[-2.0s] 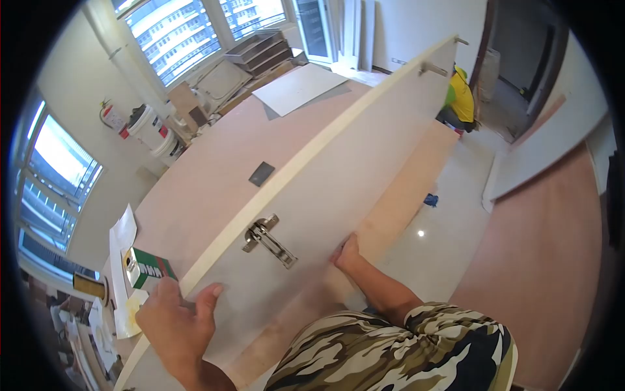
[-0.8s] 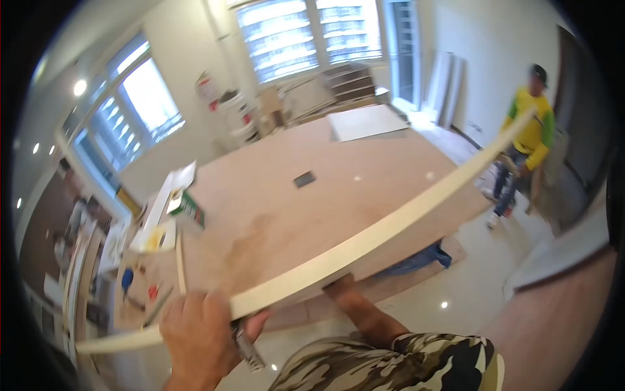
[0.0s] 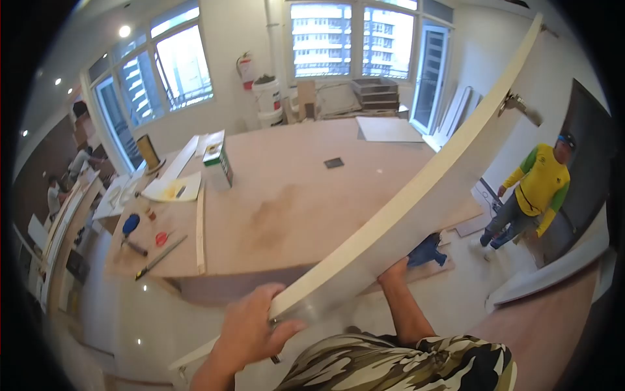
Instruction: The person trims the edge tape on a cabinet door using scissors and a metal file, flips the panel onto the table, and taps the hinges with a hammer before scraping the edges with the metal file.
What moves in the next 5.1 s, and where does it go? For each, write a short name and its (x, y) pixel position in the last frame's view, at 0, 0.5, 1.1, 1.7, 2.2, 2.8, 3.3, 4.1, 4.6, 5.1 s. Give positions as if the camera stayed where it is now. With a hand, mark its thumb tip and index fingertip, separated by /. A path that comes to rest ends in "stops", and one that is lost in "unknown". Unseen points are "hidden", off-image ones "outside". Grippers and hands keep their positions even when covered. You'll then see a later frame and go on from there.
white cabinet door with hinges: (376, 249) (343, 219) (315, 157) (365, 116) (355, 99) (319, 177) (331, 189) (348, 194) (343, 196) (343, 167)
left hand: (303, 323)/(279, 293) (297, 284)/(277, 270) (225, 196)/(232, 184) (315, 105)/(306, 113) (387, 44)/(377, 58) (321, 121)/(332, 139) (330, 139)/(338, 152) (332, 141)/(341, 156) (332, 157)/(341, 170) (350, 159)/(363, 181)
right hand: (404, 248)/(390, 238) (442, 235)/(428, 228) (445, 102)/(436, 117) (423, 16)/(428, 37) outside/(405, 9) (344, 62)/(358, 77) (355, 87)/(368, 101) (351, 91)/(363, 103) (351, 96)/(365, 106) (358, 87)/(367, 92)

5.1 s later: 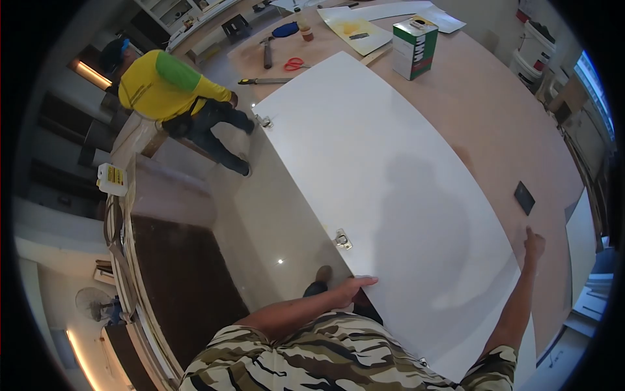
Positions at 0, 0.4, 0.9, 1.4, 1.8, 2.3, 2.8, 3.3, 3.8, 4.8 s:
white cabinet door with hinges: (430, 249) (421, 206) (421, 206) (421, 206) (421, 206) (421, 206) (410, 206) (409, 206) (408, 208) (404, 210)
claw hammer with wooden handle: (267, 52) (267, 52) (267, 52) (267, 52) (267, 52) (267, 52) (267, 52) (267, 52) (271, 61) (309, 71)
left hand: (375, 278)/(379, 284) (332, 282)/(331, 276) (242, 220)/(244, 223) (232, 168)/(232, 168) (253, 90)/(253, 89) (293, 69)/(297, 67) (284, 74)/(286, 68) (267, 74)/(267, 70) (277, 55)/(275, 57) (318, 59)/(319, 65)
right hand: (526, 227)/(525, 238) (470, 235)/(470, 235) (271, 207)/(274, 213) (296, 178)/(292, 180) (301, 176)/(297, 174) (303, 167)/(304, 165) (297, 149)/(302, 150) stops

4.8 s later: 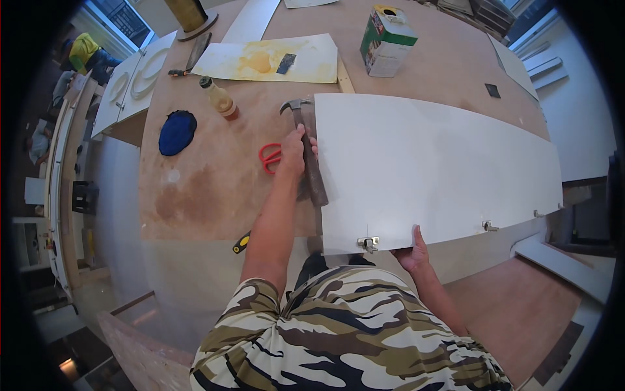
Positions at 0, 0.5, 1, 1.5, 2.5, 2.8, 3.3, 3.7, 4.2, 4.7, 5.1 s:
claw hammer with wooden handle: (307, 149) (307, 145) (303, 144) (313, 152) (303, 149) (304, 145) (268, 168) (219, 190) stops
red-handled scissors: (272, 157) (272, 157) (272, 157) (272, 157) (272, 157) (272, 157) (272, 157) (272, 157) (272, 157) (284, 159) (283, 237)
left hand: (301, 125)/(309, 131) (301, 121)/(308, 128) (300, 121)/(307, 128) (306, 129)/(313, 135) (299, 126)/(306, 132) (300, 119)/(306, 127) (276, 151)/(275, 154) (236, 188)/(230, 181) (275, 176)/(272, 166) (280, 161)/(277, 155) (288, 252)/(291, 229)
right hand: (419, 224)/(403, 222) (419, 224)/(402, 222) (420, 224)/(401, 221) (419, 224)/(401, 221) (418, 225)/(401, 222) (419, 225)/(401, 222) (419, 225)/(402, 222) (416, 225)/(400, 223) (416, 244)/(404, 249) (397, 261)/(405, 242) (395, 240)/(388, 219)

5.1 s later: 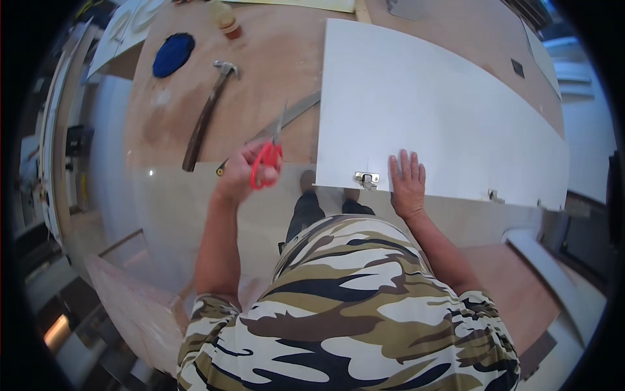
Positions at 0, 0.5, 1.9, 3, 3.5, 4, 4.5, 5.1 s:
red-handled scissors: (270, 154) (291, 221) (293, 181) (295, 181) (266, 169) (253, 113) (255, 100) (255, 100)
metal file with black and yellow handle: (278, 124) (278, 124) (278, 124) (278, 124) (278, 124) (278, 124) (278, 124) (263, 167)
left hand: (273, 172)/(280, 147) (305, 225)/(291, 198) (309, 189)/(297, 155) (301, 189)/(296, 166) (273, 171)/(261, 158) (250, 119)/(247, 116) (272, 135)/(272, 125) (254, 180)/(248, 165)
right hand: (397, 185)/(393, 158) (401, 182)/(393, 154) (411, 166)/(397, 136) (406, 172)/(391, 141) (398, 175)/(384, 146) (374, 173)/(364, 155) (379, 181)/(374, 150) (381, 179)/(369, 152)

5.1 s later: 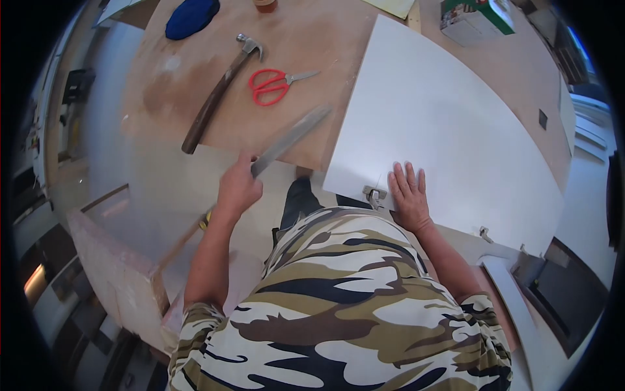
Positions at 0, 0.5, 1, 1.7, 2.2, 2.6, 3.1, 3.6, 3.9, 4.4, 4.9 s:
white cabinet door with hinges: (483, 156) (483, 156) (483, 156) (483, 156) (483, 156) (496, 175) (476, 180) stops
metal file with black and yellow handle: (269, 156) (303, 265) (313, 231) (312, 209) (287, 244) (279, 264) (307, 212) (329, 229) (332, 219) (336, 189) (327, 186)
left hand: (260, 180)/(255, 159) (313, 279)/(299, 251) (327, 245)/(313, 214) (324, 228)/(319, 195) (300, 272)/(286, 241) (301, 293)/(291, 273) (318, 233)/(309, 220) (327, 244)/(319, 231) (332, 233)/(326, 236) (339, 206)/(332, 211) (331, 204)/(324, 215)
right hand: (394, 204)/(392, 175) (388, 202)/(382, 173) (392, 192)/(380, 174) (391, 197)/(379, 178) (439, 83)/(453, 63) (416, 52)/(435, 34) (413, 59)/(431, 39) (417, 54)/(437, 37) stops

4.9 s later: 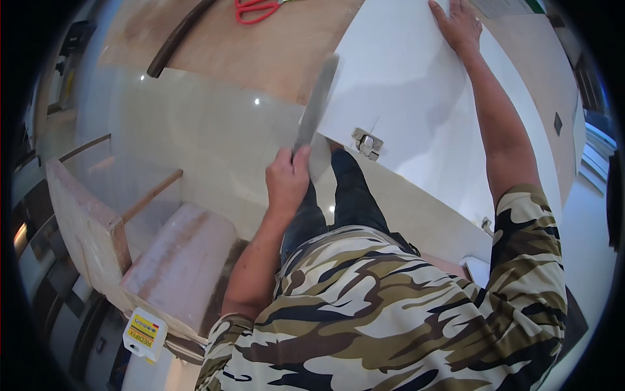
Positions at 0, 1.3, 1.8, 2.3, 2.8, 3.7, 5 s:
metal file with black and yellow handle: (306, 132) (247, 190) (241, 224) (243, 221) (245, 217) (281, 20) (267, 37)
left hand: (307, 149)/(296, 164) (258, 194)/(262, 203) (252, 224)/(256, 228) (254, 219)/(259, 223) (259, 220)/(259, 224) (274, 37)/(264, 24) (311, 119)/(351, 74)
right hand: (433, 4)/outside (347, 96)/(336, 79) (327, 129)/(306, 122) (324, 129)/(313, 124) (325, 128)/(312, 122) (348, 163)/(336, 162) (316, 124)/(315, 119)

